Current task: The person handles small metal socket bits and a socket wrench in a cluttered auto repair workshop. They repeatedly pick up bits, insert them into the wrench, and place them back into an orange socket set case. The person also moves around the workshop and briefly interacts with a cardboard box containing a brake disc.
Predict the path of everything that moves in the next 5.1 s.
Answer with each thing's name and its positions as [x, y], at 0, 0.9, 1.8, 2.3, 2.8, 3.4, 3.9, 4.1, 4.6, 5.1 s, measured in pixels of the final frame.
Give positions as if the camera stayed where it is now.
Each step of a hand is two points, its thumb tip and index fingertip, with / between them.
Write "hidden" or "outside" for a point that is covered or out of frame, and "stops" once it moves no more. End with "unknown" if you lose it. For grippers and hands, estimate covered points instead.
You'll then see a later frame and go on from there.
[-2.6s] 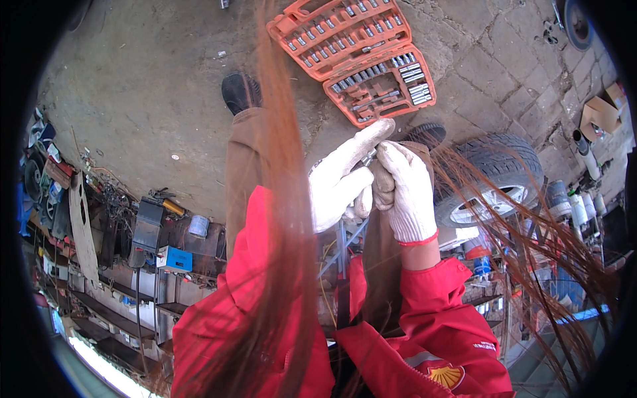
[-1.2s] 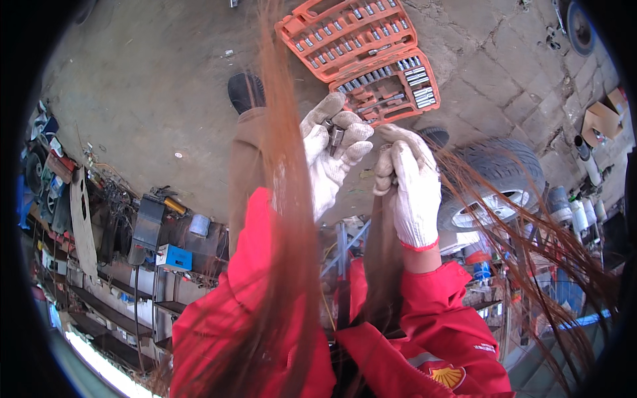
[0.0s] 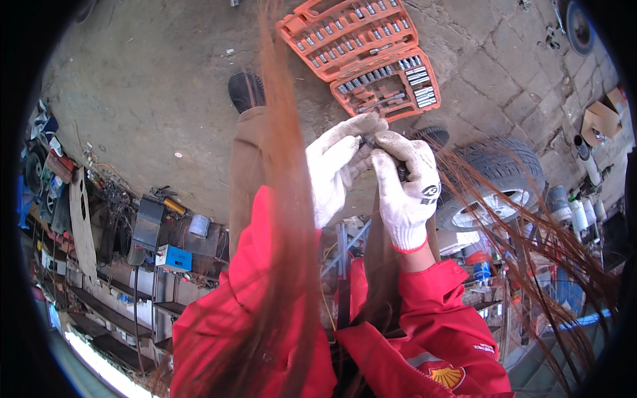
handful of chrome socket bits: [402, 171] hidden [412, 144] [458, 151] [458, 146] [413, 146] [410, 142] [416, 144] [434, 212] [486, 321]
small dark metal socket bits: [366, 142] [351, 162] hidden hidden hidden hidden hidden hidden hidden hidden
left hand: [355, 141]/[371, 121] [377, 164]/[379, 152] [363, 144]/[370, 127] [381, 177]/[390, 166] [375, 171]/[382, 159] [359, 154]/[363, 139] [361, 154]/[365, 137] [360, 153]/[365, 139] [364, 208]/[368, 195] [411, 305]/[413, 282]
right hand: [377, 158]/[382, 139] [401, 145]/[389, 138] [423, 143]/[421, 108] [472, 140]/[473, 120] [478, 148]/[480, 119] [485, 152]/[425, 111] [482, 153]/[422, 112] [478, 151]/[426, 112] [463, 219]/[445, 178] [493, 321]/[504, 303]

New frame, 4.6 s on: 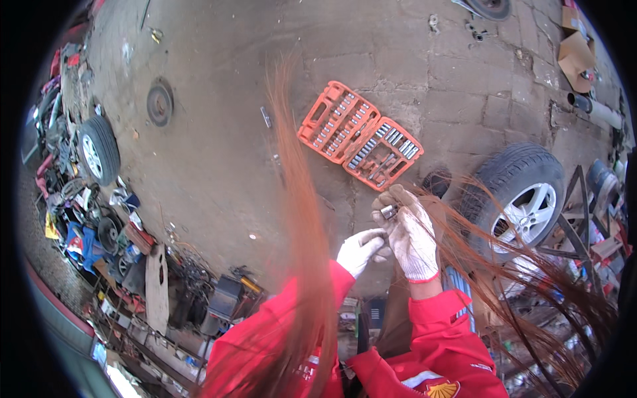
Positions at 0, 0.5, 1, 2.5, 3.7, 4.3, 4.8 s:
handful of chrome socket bits: [389, 212] [493, 303] hidden [132, 390] [66, 260] [48, 228] [40, 208]
left hand: [374, 239]/[379, 232] [418, 305]/[421, 288] outside/[475, 381] [207, 381]/[202, 376] [103, 301]/[103, 297] [84, 271]/[84, 268] [59, 232]/[58, 228]
right hand: [408, 209]/[394, 190] [502, 302]/[505, 278] [529, 373]/[536, 355] [124, 392]/[116, 375] [62, 261]/[62, 251] [46, 228]/[47, 221] [38, 208]/[39, 201]

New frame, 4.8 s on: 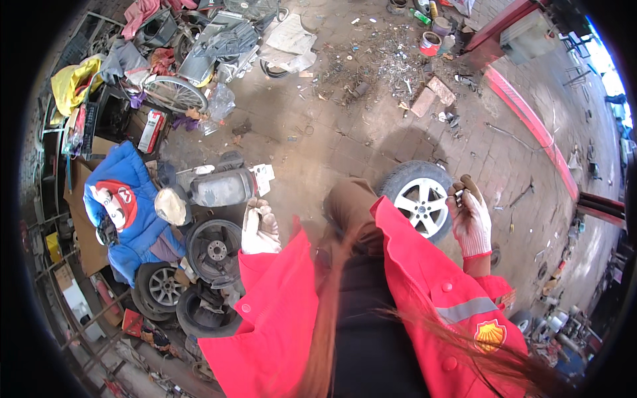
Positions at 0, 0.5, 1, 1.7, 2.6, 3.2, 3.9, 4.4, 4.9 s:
handful of chrome socket bits: [459, 198] [434, 56] outside outside outside outside hidden hidden hidden
left hand: [252, 212]/[253, 200] [248, 49]/[252, 43] outside outside outside outside unknown
right hand: [467, 191]/[462, 178] [442, 50]/[437, 45] outside outside outside outside unknown

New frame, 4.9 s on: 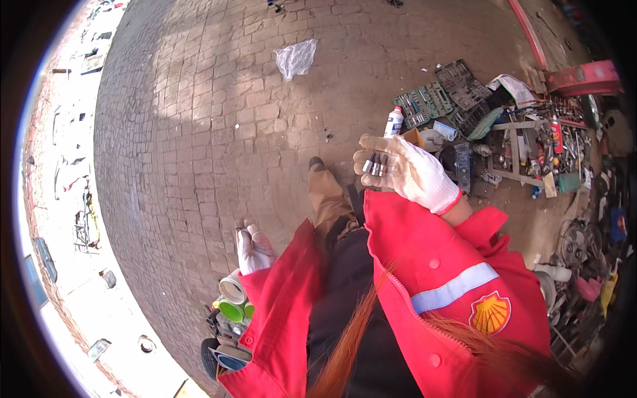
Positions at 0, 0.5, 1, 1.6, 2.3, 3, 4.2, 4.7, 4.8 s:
handful of chrome socket bits: [375, 165] [392, 133] [401, 44] [422, 62] [408, 88] hidden [407, 77] hidden hidden
single chrome socket bit: hidden hidden hidden hidden [419, 92] [407, 86] [410, 77] stops
left hand: [239, 236]/[238, 224] [262, 80]/[271, 78] [367, 25]/[377, 31] [417, 55]/[419, 62] [407, 83]/[407, 87] [406, 83]/[404, 85] [407, 74]/[409, 79] stops
right hand: [398, 139]/[368, 144] [408, 133]/[405, 119] [409, 46]/[404, 43] [429, 60]/[429, 65] [424, 91]/[421, 90] [411, 87]/[410, 88] [414, 76]/[413, 78] stops

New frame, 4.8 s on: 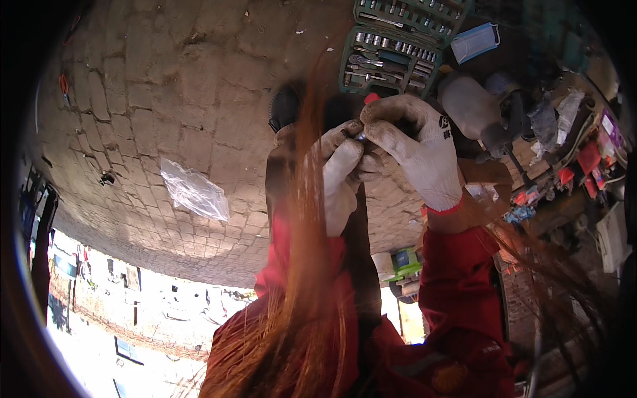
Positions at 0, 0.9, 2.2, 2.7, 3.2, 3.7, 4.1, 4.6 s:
handful of chrome socket bits: hidden hidden hidden [349, 129] [353, 133] [355, 138] [358, 143] [357, 126]
single chrome socket bit: [361, 135] hidden [390, 74] [387, 97] [393, 110] hidden hidden hidden
left hand: [352, 142]/[367, 128] [329, 112]/[335, 100] [336, 118]/[338, 103] [362, 131]/[351, 104] [368, 141]/[356, 112] [364, 137]/[346, 111] [379, 143]/[380, 119] [361, 129]/[361, 109]
right hand: [370, 124]/[367, 113] [379, 7]/[390, 5] [425, 66]/[389, 56] [392, 107]/[383, 69] [393, 119]/[388, 83] [386, 133]/[374, 116] [390, 143]/[378, 127] [399, 121]/[392, 86]

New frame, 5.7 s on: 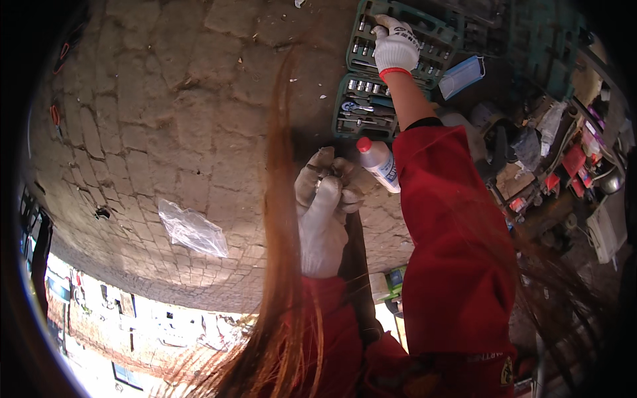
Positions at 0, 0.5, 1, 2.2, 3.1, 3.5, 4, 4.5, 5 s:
handful of chrome socket bits: [323, 177] [329, 174] [335, 171] [332, 182] [350, 187] [354, 186] [367, 187] [380, 188] [386, 206]
left hand: [331, 177]/[329, 152] [338, 173]/[334, 147] [345, 173]/[341, 146] [347, 175]/[347, 153] [356, 195]/[365, 169] [366, 194]/[366, 171] [371, 191]/[365, 172] [385, 198]/[379, 165] [326, 196]/[391, 165]
right hand: [379, 25]/[380, 17] [371, 31]/[384, 15] [373, 32]/[382, 29] [370, 157]/[358, 144] [374, 182]/[361, 174] [369, 178]/[362, 171] [375, 188]/[369, 172] [396, 179]/[383, 164] [441, 189]/[425, 170]

